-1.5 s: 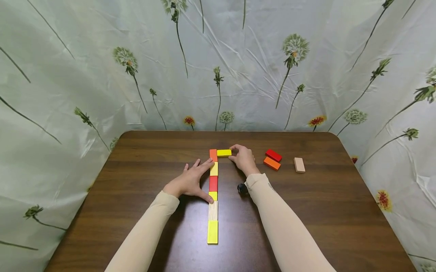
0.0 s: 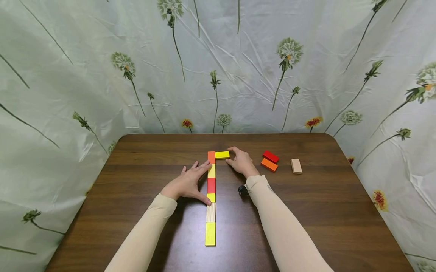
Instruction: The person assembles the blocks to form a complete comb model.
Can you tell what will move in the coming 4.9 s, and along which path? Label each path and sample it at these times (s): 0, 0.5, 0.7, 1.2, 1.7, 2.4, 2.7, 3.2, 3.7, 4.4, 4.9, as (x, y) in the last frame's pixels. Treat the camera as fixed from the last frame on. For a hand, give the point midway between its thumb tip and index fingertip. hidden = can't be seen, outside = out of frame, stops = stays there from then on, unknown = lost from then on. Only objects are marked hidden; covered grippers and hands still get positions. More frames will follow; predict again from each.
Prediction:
right hand: (225, 155) (225, 154) (225, 154) (226, 154) (226, 154) (247, 156) (258, 157) (268, 162) (272, 164) (274, 166) (276, 168)

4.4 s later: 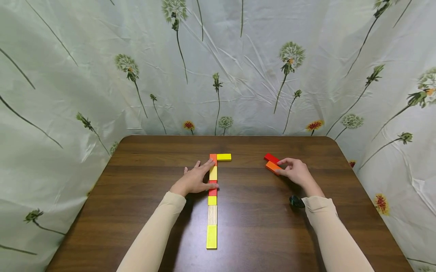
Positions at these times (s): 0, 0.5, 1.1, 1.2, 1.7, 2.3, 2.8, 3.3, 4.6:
orange block: (273, 168) (274, 168) (274, 168) (274, 168) (269, 167) (252, 167) (239, 168) (230, 169) (225, 168)
right hand: (276, 168) (277, 170) (279, 174) (279, 174) (274, 171) (257, 171) (243, 170) (235, 170) (228, 169)

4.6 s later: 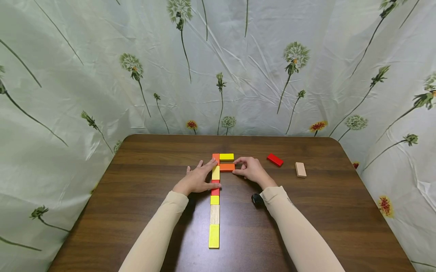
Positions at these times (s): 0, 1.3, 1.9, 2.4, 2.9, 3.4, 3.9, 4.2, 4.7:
right hand: (231, 169) (240, 167) (255, 163) (271, 160) (279, 164) stops

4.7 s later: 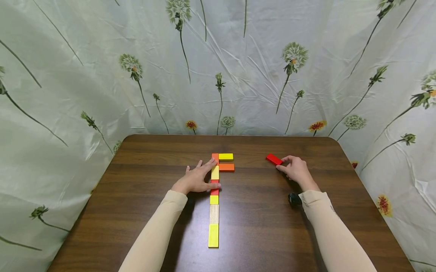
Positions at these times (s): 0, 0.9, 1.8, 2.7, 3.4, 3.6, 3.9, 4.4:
red block: (275, 159) (273, 161) (260, 168) (240, 177) (229, 179) stops
right hand: (279, 166) (277, 165) (265, 172) (245, 180) (233, 182) stops

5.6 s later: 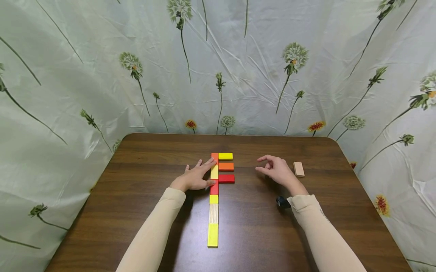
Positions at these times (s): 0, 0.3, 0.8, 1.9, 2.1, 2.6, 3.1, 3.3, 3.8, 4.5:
plain wooden block: (298, 169) (298, 169) (298, 169) (299, 168) (298, 169) (295, 171) (292, 171) (286, 172) (272, 178) (258, 182)
right hand: (256, 166) (275, 161) (291, 162) (299, 170) (298, 170) (297, 173) (295, 176) (290, 176) (276, 182) (261, 187)

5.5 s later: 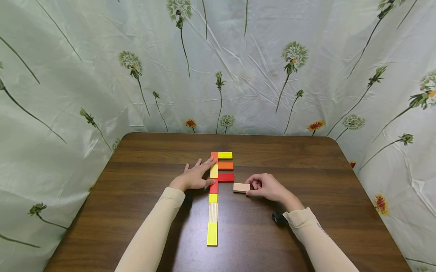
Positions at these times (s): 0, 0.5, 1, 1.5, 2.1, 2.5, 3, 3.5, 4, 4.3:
plain wooden block: (242, 187) (234, 189) (228, 191) stops
right hand: (245, 192) (236, 193) (231, 194) stops

